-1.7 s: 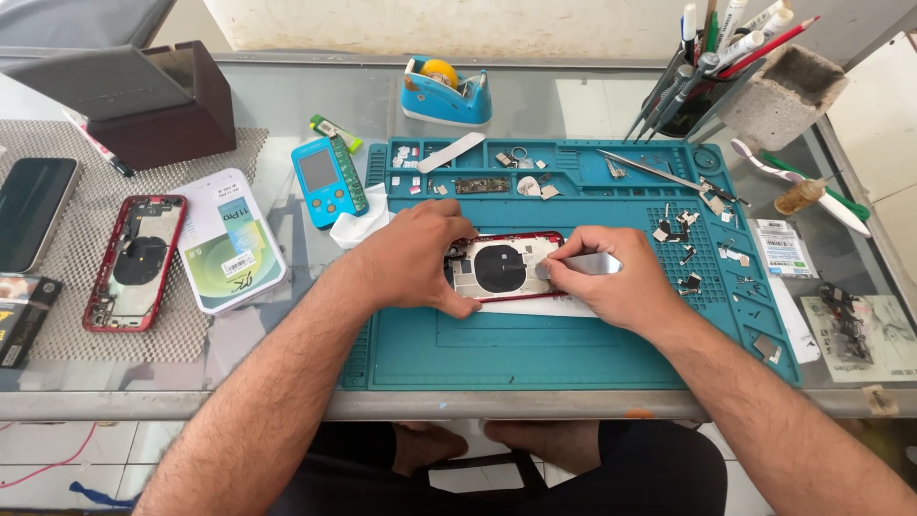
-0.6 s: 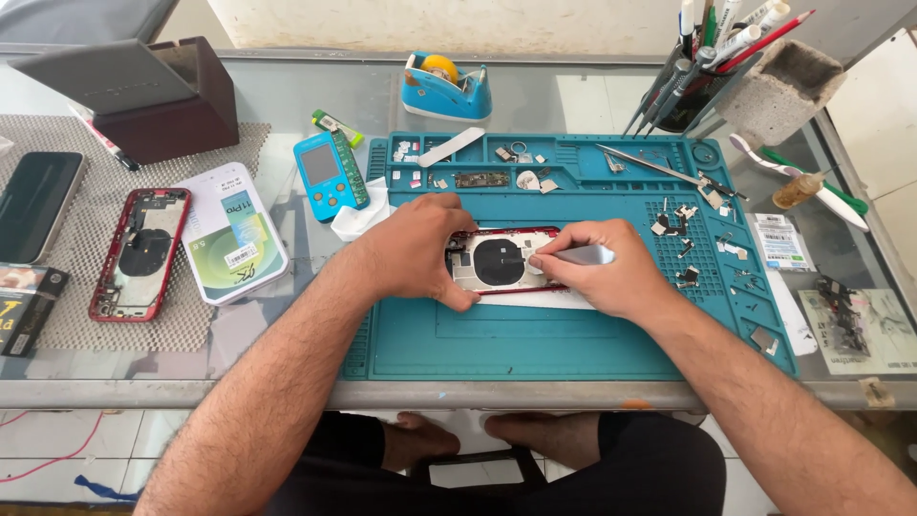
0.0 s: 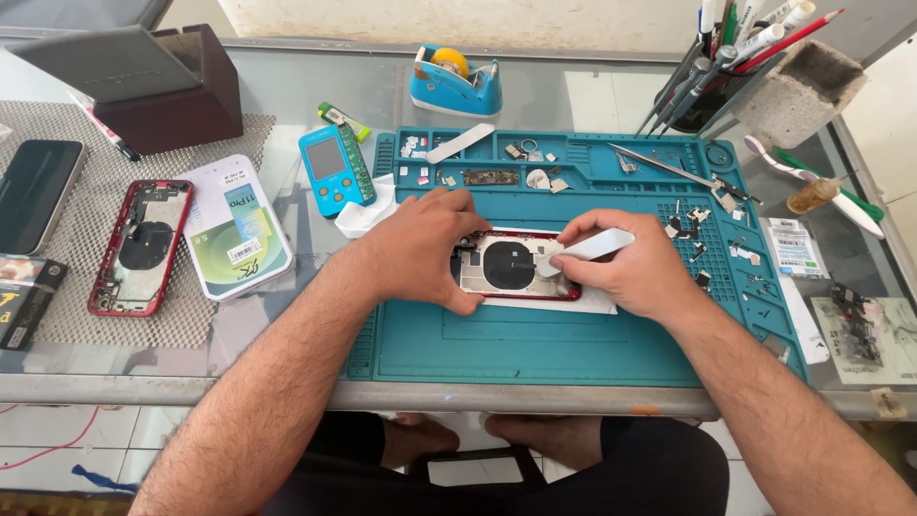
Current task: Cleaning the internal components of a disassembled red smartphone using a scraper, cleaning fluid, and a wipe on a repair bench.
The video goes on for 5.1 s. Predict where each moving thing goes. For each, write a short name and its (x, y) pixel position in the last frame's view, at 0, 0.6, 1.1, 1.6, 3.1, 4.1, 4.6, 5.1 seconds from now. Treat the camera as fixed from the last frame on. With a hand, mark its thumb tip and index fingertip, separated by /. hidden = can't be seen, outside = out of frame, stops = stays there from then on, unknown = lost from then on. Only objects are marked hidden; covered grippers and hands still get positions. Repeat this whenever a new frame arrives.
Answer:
flat metal scraper: (587, 249) (570, 232) (562, 235) (549, 244) (595, 188) (515, 158) (521, 159) (526, 165)
white wipe: (368, 209) (368, 209) (368, 209) (368, 209) (380, 215) (431, 147) (471, 142) (471, 145)
left hand: (480, 304)/(484, 232) (484, 308)/(488, 227) (494, 308)/(489, 229) (491, 306)/(488, 230) (359, 200)/(330, 210) (398, 184)/(392, 172) (444, 193)/(452, 170) (460, 185)/(452, 136)
right hand: (559, 262)/(559, 241) (559, 245)/(552, 242) (552, 255)/(548, 253) (550, 255)/(545, 256) (573, 206)/(571, 210) (493, 162)/(495, 151) (494, 160)/(500, 151) (493, 158)/(503, 163)

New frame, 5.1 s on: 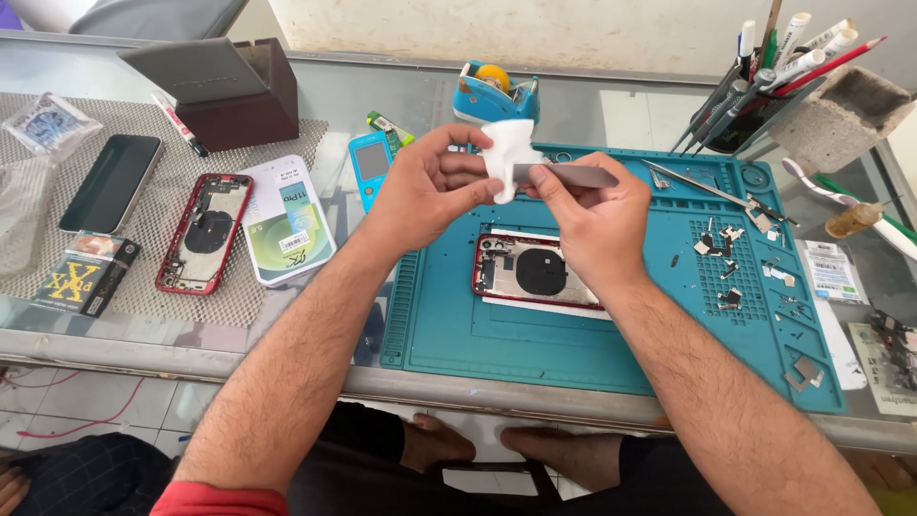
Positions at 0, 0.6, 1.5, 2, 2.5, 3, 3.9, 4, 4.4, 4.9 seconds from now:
flat metal scraper: (562, 175) (557, 194) (590, 189) (611, 182) (633, 174) hidden hidden hidden (718, 169) (654, 216)
white wipe: (510, 155) (502, 161) (504, 162) (503, 164) (487, 157) (477, 165) (482, 167) (482, 168) (480, 166) (489, 185)
left hand: (498, 191)/(494, 146) (490, 179)/(489, 144) (496, 196)/(495, 142) (496, 197)/(495, 139) (486, 190)/(476, 147) (474, 199)/(472, 151) (474, 202)/(476, 148) (474, 204)/(478, 150) (464, 192)/(474, 145) (472, 207)/(489, 151)
right hand: (531, 168)/(540, 173) (531, 184)/(545, 190) (566, 177)/(581, 200) (507, 207)/(502, 199) (575, 155)/(577, 158) outside outside outside (725, 115)/(647, 157) (627, 217)/(615, 215)

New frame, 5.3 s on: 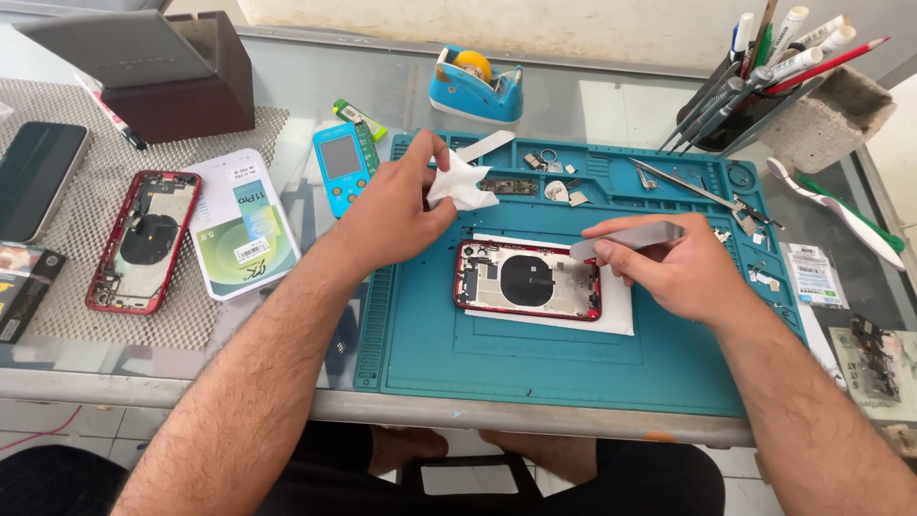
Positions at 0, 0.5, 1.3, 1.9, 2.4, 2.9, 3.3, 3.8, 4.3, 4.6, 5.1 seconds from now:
red phone back housing: (527, 281) (527, 281) (527, 281) (530, 280) (531, 281) (548, 260) (551, 253) (551, 251) (551, 250) (553, 249) (561, 218)
flat metal scraper: (626, 239) (627, 233) (602, 256) (581, 277) (594, 267) (617, 247) (622, 242) (622, 240) stops
white wipe: (460, 183) (462, 185) (506, 209) (505, 210) (468, 194) (451, 183) (403, 215) (389, 211) stops
blue handheld tester: (345, 166) (345, 166) (345, 166) (345, 166) (345, 166) (345, 166) (345, 166) (339, 155) (321, 156) (357, 177) (347, 185)
left hand: (447, 206)/(452, 170) (441, 195)/(455, 168) (489, 339)/(495, 235) (491, 328)/(494, 232) (469, 228)/(467, 206) (442, 188)/(452, 162) (407, 226)/(387, 195) (383, 153)/(310, 148) (344, 135)/(284, 138) (383, 166)/(330, 160) (454, 230)/(494, 159)
right hand: (599, 250)/(591, 238) (606, 246)/(606, 228) (597, 255)/(581, 239) (584, 275)/(574, 268) (567, 327)/(572, 253) (585, 310)/(591, 234) (586, 304)/(596, 229) (584, 302)/(596, 233) (583, 301)/(596, 234) (586, 300)/(598, 235) (593, 279)/(613, 207)

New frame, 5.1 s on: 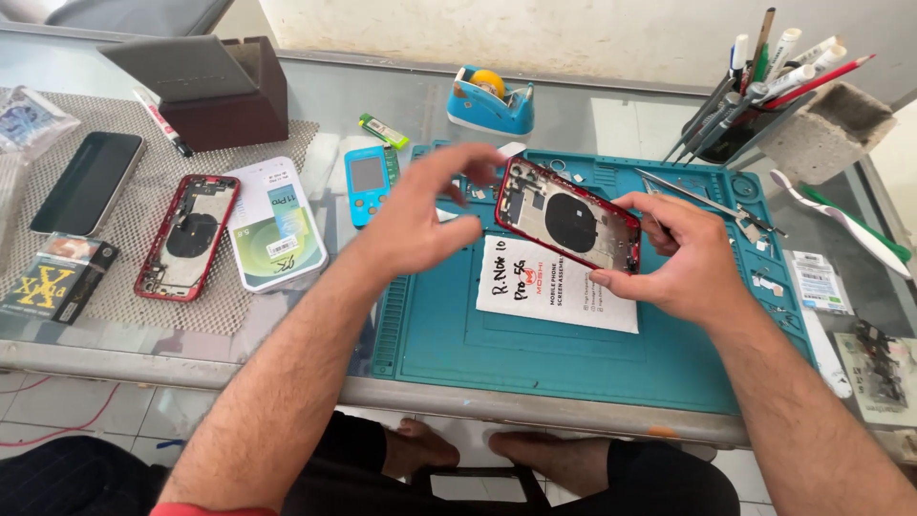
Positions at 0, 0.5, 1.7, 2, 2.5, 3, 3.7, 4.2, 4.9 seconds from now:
red phone back housing: (569, 219) (564, 222) (588, 205) (587, 207) (565, 218) (546, 223) (559, 211) (556, 195) (549, 203)
left hand: (468, 224)/(505, 160) (542, 222)/(542, 169) (526, 208)/(521, 154) (523, 206)/(521, 153) (545, 232)/(519, 134) (538, 245)/(525, 130) (531, 244)/(553, 212) (513, 194)/(537, 184) (524, 185)/(537, 165)
right hand: (597, 275)/(616, 207) (603, 265)/(579, 251) (657, 201)/(576, 236) (659, 204)/(577, 237) (600, 263)/(572, 239) (576, 297)/(582, 235) (568, 272)/(598, 193) (574, 276)/(606, 186) (549, 287)/(577, 218)

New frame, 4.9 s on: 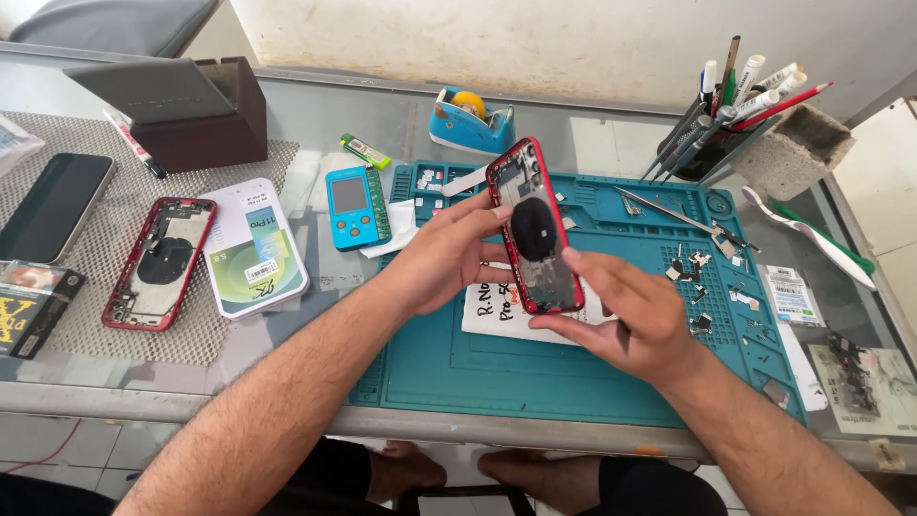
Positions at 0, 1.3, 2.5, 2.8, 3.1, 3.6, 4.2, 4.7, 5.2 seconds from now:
red phone back housing: (534, 228) (515, 242) (476, 267) (483, 257) (502, 243) (526, 233) (538, 229) stops
flat metal scraper: hidden (599, 388) (608, 349) (602, 314) (598, 287) (614, 268) (625, 267) (629, 268) (634, 271)
left hand: (510, 211)/(522, 188) (527, 257)/(527, 201) (467, 246)/(543, 262) (494, 243)/(534, 229) (512, 220)/(495, 196) (496, 213)/(517, 195) (507, 222)/(528, 193) (505, 222)/(520, 195) (503, 220)/(518, 192)
right hand: (537, 312)/(563, 245) (539, 334)/(521, 326) (548, 320)/(540, 283) (553, 319)/(549, 281) (562, 290)/(546, 274) (563, 273)/(555, 249) (576, 270)/(569, 250) stops

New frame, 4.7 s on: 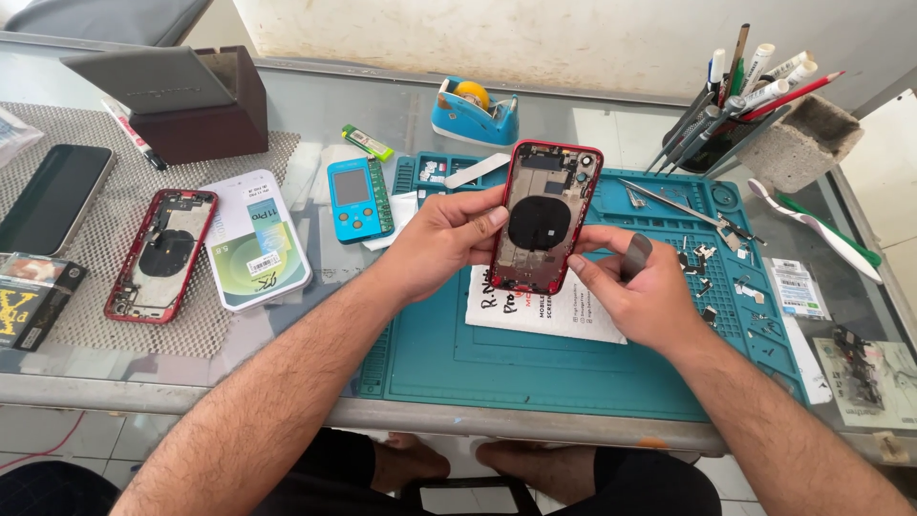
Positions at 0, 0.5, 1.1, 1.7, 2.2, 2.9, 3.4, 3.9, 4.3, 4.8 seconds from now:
red phone back housing: (545, 218) (547, 217) (548, 223) (548, 220) (543, 240) (540, 253) (542, 254) (542, 249) (539, 236) (540, 261)
flat metal scraper: (635, 258) (640, 261) (646, 267) (647, 256) (625, 256) (612, 265) (614, 265) (622, 262) (634, 256) (631, 275)
left hand: (509, 212)/(525, 185) (507, 210)/(522, 181) (508, 212)/(524, 184) (515, 221)/(525, 198) (526, 235)/(533, 205) (532, 238)/(529, 224) (534, 246)/(533, 225) (530, 240)/(537, 217) (510, 216)/(525, 202) (564, 305)/(545, 213)
right hand: (580, 260)/(571, 240) (576, 260)/(570, 240) (576, 269)/(573, 250) (590, 256)/(585, 233) (583, 264)/(569, 241) (572, 282)/(557, 259) (573, 281)/(558, 257) (574, 272)/(558, 248) (580, 270)/(571, 247) (556, 275)/(557, 260)

